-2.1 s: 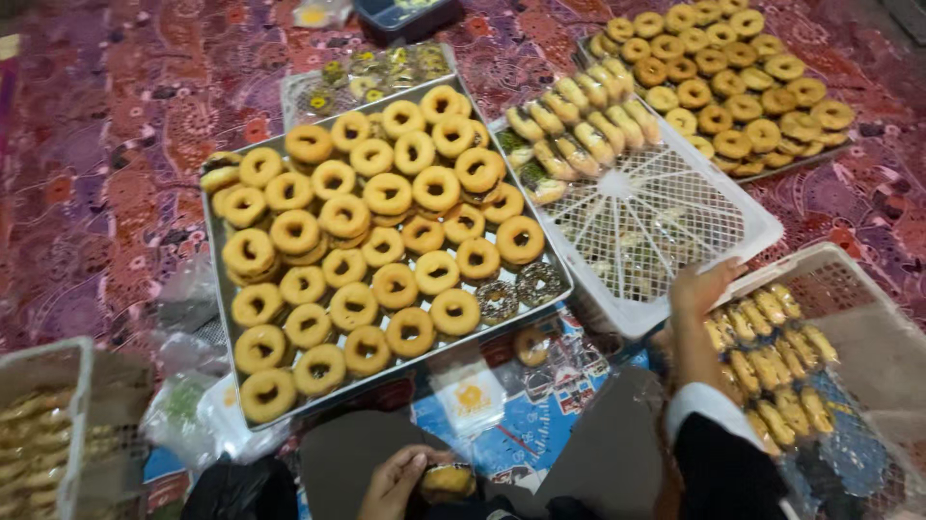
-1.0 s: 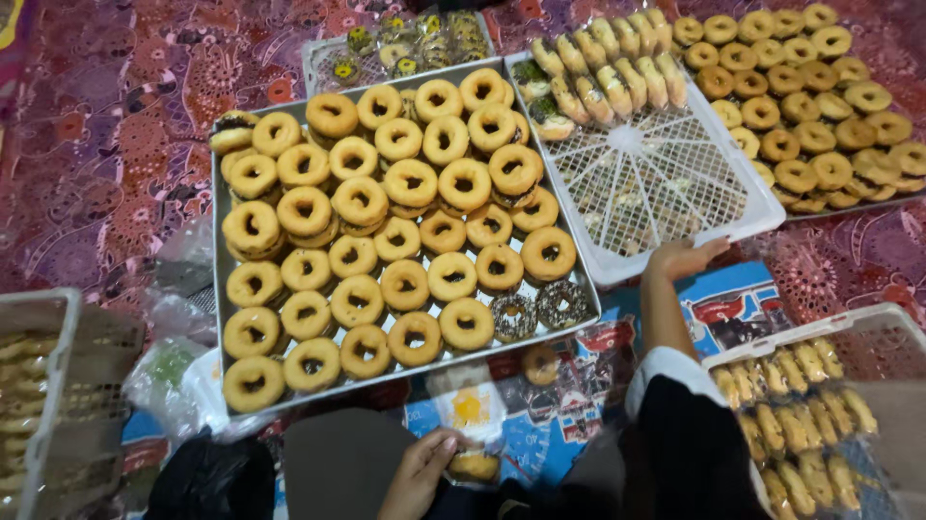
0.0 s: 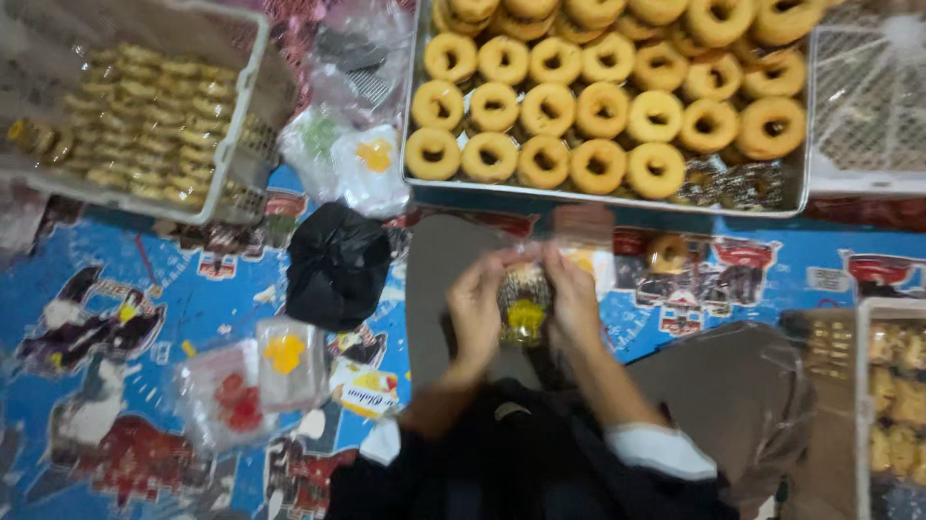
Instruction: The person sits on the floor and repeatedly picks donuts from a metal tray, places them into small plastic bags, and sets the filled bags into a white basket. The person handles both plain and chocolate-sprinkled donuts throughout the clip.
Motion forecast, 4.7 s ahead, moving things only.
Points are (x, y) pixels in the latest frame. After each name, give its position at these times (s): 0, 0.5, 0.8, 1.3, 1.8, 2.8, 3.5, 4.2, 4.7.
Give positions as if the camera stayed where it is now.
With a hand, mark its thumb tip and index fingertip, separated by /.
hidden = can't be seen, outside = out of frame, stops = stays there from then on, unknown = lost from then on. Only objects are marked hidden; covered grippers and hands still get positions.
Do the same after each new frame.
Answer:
wrapped sprinkled donut: (525, 300) (493, 286) (678, 240) (699, 249) stops
chocolate-sprinkled donut: (655, 169) (655, 169) (655, 169) (655, 169) (671, 154) (635, 280) (605, 300) (573, 321) (642, 283)
small clear bag with yellow logo: hidden hidden (582, 249) (576, 273) (530, 231) (635, 265) (650, 366) (576, 322) (645, 281)
left hand: (493, 266)/(507, 260) (475, 298)/(473, 295) (564, 272)/(553, 236) (562, 277)/(559, 221) (513, 204)/(546, 208) (650, 278)/(651, 258) (658, 346)/(672, 352) (551, 285)/(558, 286) (616, 294)/(612, 272)
right hand: (547, 255)/(533, 256) (519, 293)/(526, 290) (667, 246)/(679, 246) (565, 252)/(567, 248) (658, 203)/(664, 177) (673, 319)/(730, 273) (688, 363)/(687, 328) (607, 290)/(591, 286) (644, 299)/(654, 288)

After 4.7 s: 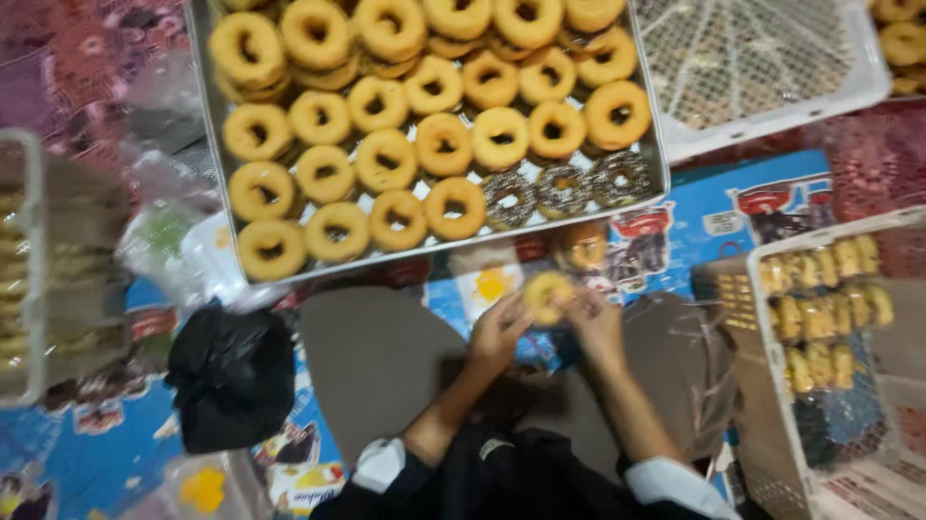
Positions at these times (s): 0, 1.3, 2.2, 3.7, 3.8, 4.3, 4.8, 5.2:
white basket partly filled with wrapped donuts: (839, 354) (911, 391) (817, 305) stops
chocolate-sprinkled donut: (454, 208) (454, 208) (454, 208) (508, 354) (518, 370) (564, 408) (575, 509) (488, 454)
small clear bag with yellow logo: (489, 282) (489, 282) (484, 288) (476, 320) (505, 322) (564, 404) (575, 500) (489, 456)
left hand: (527, 318)/(517, 296) (398, 395)/(341, 367) (483, 290)/(447, 254) (468, 305)/(484, 273) (510, 328)/(509, 290) (552, 380)/(555, 357) (575, 501)/(584, 483) (449, 405)/(469, 393)
right hand: (554, 312)/(560, 297) (814, 437)/(826, 440) (501, 258)/(507, 252) (532, 345)/(507, 336) (552, 355)/(529, 334) (590, 391)/(583, 380) (667, 350)/(673, 311) (501, 381)/(485, 373)

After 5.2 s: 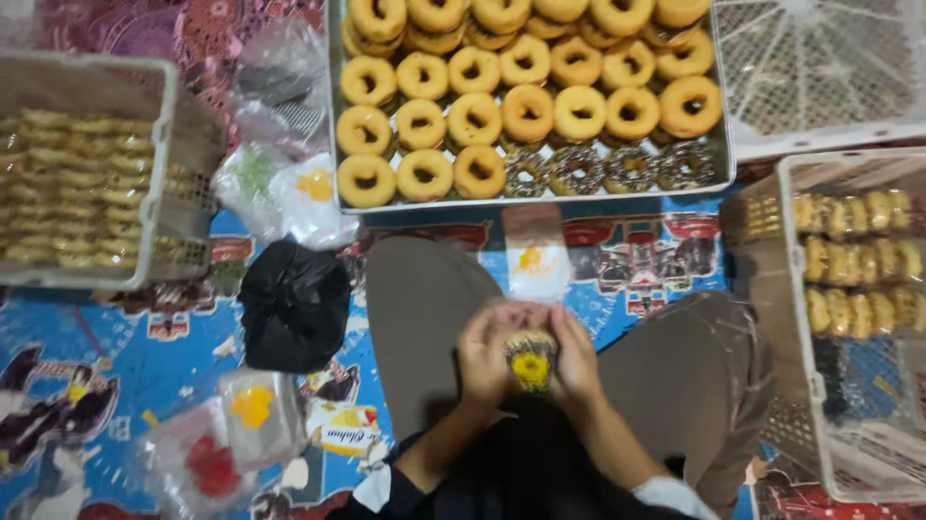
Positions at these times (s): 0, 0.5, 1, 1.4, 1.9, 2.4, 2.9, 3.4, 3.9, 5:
chocolate-sprinkled donut: (531, 361) (496, 312) (633, 243) stops
chocolate-sprinkled donut: (479, 172) (479, 172) (479, 172) (479, 172) (534, 191) (577, 300) (627, 355) (528, 301) (451, 260) (643, 232)
small clear bag with yellow logo: (531, 364) (496, 313) (633, 243) stops
small clear bag with yellow logo: (535, 257) (535, 257) (543, 278) (526, 224) (446, 224) (564, 274) (633, 351) (529, 298) (451, 259) (643, 232)
left hand: (503, 308)/(521, 306) (481, 341)/(471, 327) (527, 281)/(514, 234) (496, 246)/(518, 246) (422, 213)/(451, 202) (581, 265)/(583, 246) (602, 307)/(610, 296) (568, 344)/(588, 347) (431, 306)/(429, 305) (536, 255)/(525, 232)
right hand: (547, 308)/(533, 303) (514, 314)/(517, 297) (530, 251)/(527, 237) (526, 296)/(513, 245) (537, 220)/(529, 205) (602, 309)/(604, 268) (654, 318)/(649, 299) (614, 376)/(605, 334) (486, 293)/(483, 292) (541, 240)/(535, 234)

